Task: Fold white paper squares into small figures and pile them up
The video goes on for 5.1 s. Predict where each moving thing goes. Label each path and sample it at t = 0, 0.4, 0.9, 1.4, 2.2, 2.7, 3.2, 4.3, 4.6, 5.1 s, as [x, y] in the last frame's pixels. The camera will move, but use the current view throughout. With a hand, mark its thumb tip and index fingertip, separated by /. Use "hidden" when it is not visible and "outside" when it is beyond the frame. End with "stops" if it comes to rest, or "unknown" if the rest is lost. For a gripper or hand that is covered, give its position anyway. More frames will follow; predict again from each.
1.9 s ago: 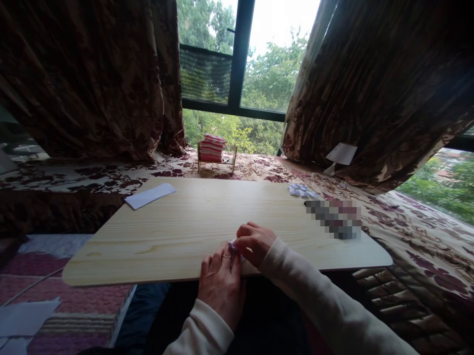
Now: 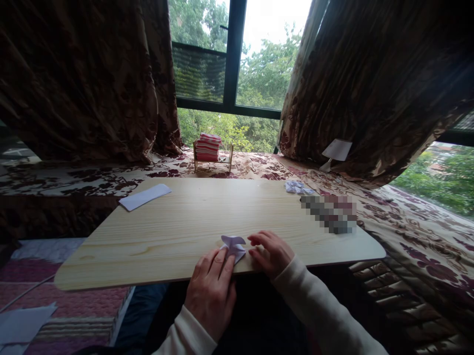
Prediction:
left hand: [230, 277]/[237, 255] [233, 273]/[238, 251] [235, 276]/[239, 249] [243, 281]/[243, 250] [252, 272]/[242, 246] [250, 273]/[241, 246] [249, 273]/[242, 246] [240, 278]/[239, 252] stops
right hand: [250, 250]/[244, 239] [243, 255]/[235, 248] [251, 254]/[239, 249] [249, 245]/[238, 240] [244, 247]/[235, 240] [239, 242]/[232, 240] [239, 244]/[233, 245] [242, 250]/[232, 244] [244, 249]/[233, 242] [244, 247]/[233, 242]

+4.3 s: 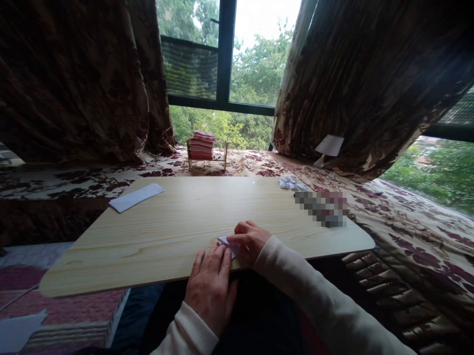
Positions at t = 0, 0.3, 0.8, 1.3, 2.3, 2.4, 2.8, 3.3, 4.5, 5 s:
folded white paper: [227, 246] [228, 245] [228, 244] [227, 243] [229, 250] [228, 249] [229, 248] [234, 250] [239, 262] [240, 265]
left hand: [234, 275]/[232, 250] [234, 275]/[232, 251] [233, 274]/[233, 248] [234, 274]/[234, 249] [224, 238]/[222, 244] [222, 238]/[221, 243] [221, 239]/[222, 242] [232, 236]/[234, 235] [231, 251]/[233, 252] [234, 250]/[234, 255]
right hand: [236, 247]/[226, 242] [238, 246]/[227, 240] [238, 244]/[227, 240] [234, 246]/[227, 244] [236, 249]/[227, 244] [237, 249]/[227, 243] [240, 249]/[231, 244] [248, 249]/[237, 247] [241, 253]/[239, 246] [242, 251]/[242, 258]

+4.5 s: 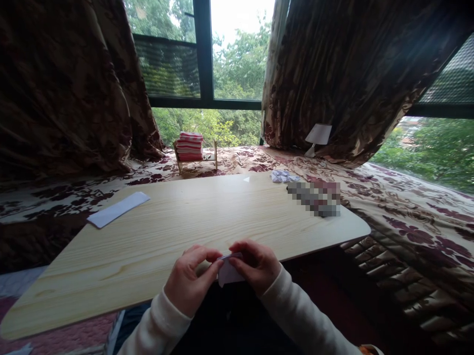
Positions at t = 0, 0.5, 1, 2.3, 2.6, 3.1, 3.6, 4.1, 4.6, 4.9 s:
folded white paper: [230, 271] [231, 274] [231, 254] [235, 257] [237, 258] [237, 260] [235, 261] [234, 261] [230, 262] [229, 263]
left hand: [221, 260]/[223, 260] [223, 259]/[224, 263] [222, 243]/[218, 257] [220, 257]/[224, 258] [222, 258]/[225, 260] [223, 259]/[227, 260] [225, 260]/[229, 261] [225, 256]/[225, 260] stops
right hand: [231, 260]/[229, 252] [232, 259]/[233, 266] [242, 236]/[233, 232] [239, 239]/[235, 246] [235, 247]/[233, 252] [235, 251]/[232, 253] [234, 253]/[230, 254] [235, 252]/[229, 254] [231, 252]/[226, 254] [234, 256]/[230, 255]

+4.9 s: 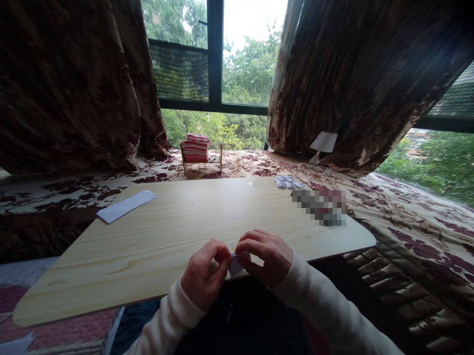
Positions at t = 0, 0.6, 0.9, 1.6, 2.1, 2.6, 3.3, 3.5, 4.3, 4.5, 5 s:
folded white paper: [236, 264] [236, 264] [234, 256] [220, 208] [219, 204] [221, 207] [222, 204] stops
left hand: [230, 257]/[230, 263] [230, 257]/[231, 262] [230, 245]/[230, 246] [217, 201]/[223, 200] [216, 201]/[221, 200] [216, 202]/[220, 207] [217, 195]/[216, 206] [220, 199]/[217, 208] [222, 203]/[222, 211] [220, 201]/[222, 210] [222, 202]/[218, 209]
right hand: [240, 257]/[236, 257] [240, 254]/[238, 258] [237, 241]/[236, 246] [222, 201]/[220, 203] [222, 201]/[219, 201] [221, 203]/[221, 206] [223, 194]/[227, 206] [223, 193]/[226, 205] [225, 192]/[227, 203] [224, 192]/[226, 203] [222, 195]/[223, 206]

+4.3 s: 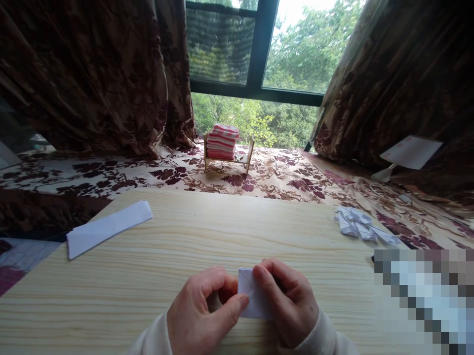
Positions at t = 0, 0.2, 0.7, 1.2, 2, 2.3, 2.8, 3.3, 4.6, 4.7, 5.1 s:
folded white paper: [252, 294] [250, 292] [254, 305] [246, 271] [240, 264] [238, 265] [246, 271] [246, 292] [249, 305] [248, 302] [248, 288]
left hand: [245, 293]/[242, 307] [241, 289]/[242, 308] [245, 297]/[234, 322] [234, 268]/[239, 302] [233, 264]/[236, 293] [237, 271]/[237, 294] [248, 287]/[252, 309] [245, 276]/[241, 297] [251, 282]/[246, 311] [248, 279]/[244, 309] [239, 274]/[235, 308]
right hand: [254, 269]/[255, 290] [252, 269]/[252, 290] [248, 276]/[246, 300] [265, 287]/[244, 279] [254, 277]/[255, 290] [257, 271]/[255, 285] [260, 267]/[257, 293] [249, 278]/[256, 306] [256, 269]/[262, 300] stops

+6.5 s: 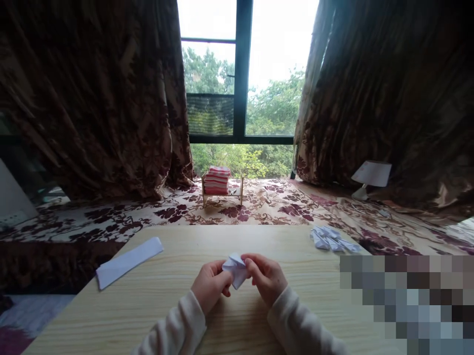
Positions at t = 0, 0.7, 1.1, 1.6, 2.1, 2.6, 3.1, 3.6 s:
folded white paper: [236, 270] [235, 265] [245, 263] [226, 276] [225, 275] [226, 279] [227, 281] [228, 275]
left hand: [232, 280]/[240, 276] [235, 260]/[237, 253] [246, 259]/[246, 255] [226, 258]/[226, 269] [227, 262]/[225, 268] [230, 266]/[225, 268] [231, 266]/[227, 270] [234, 271]/[230, 265]
right hand: [246, 259]/[239, 261] [243, 262]/[237, 256] [252, 256]/[246, 255] [238, 279]/[229, 267] [238, 276]/[229, 271] [234, 273]/[230, 277] [234, 271]/[236, 279] [236, 267]/[237, 275]

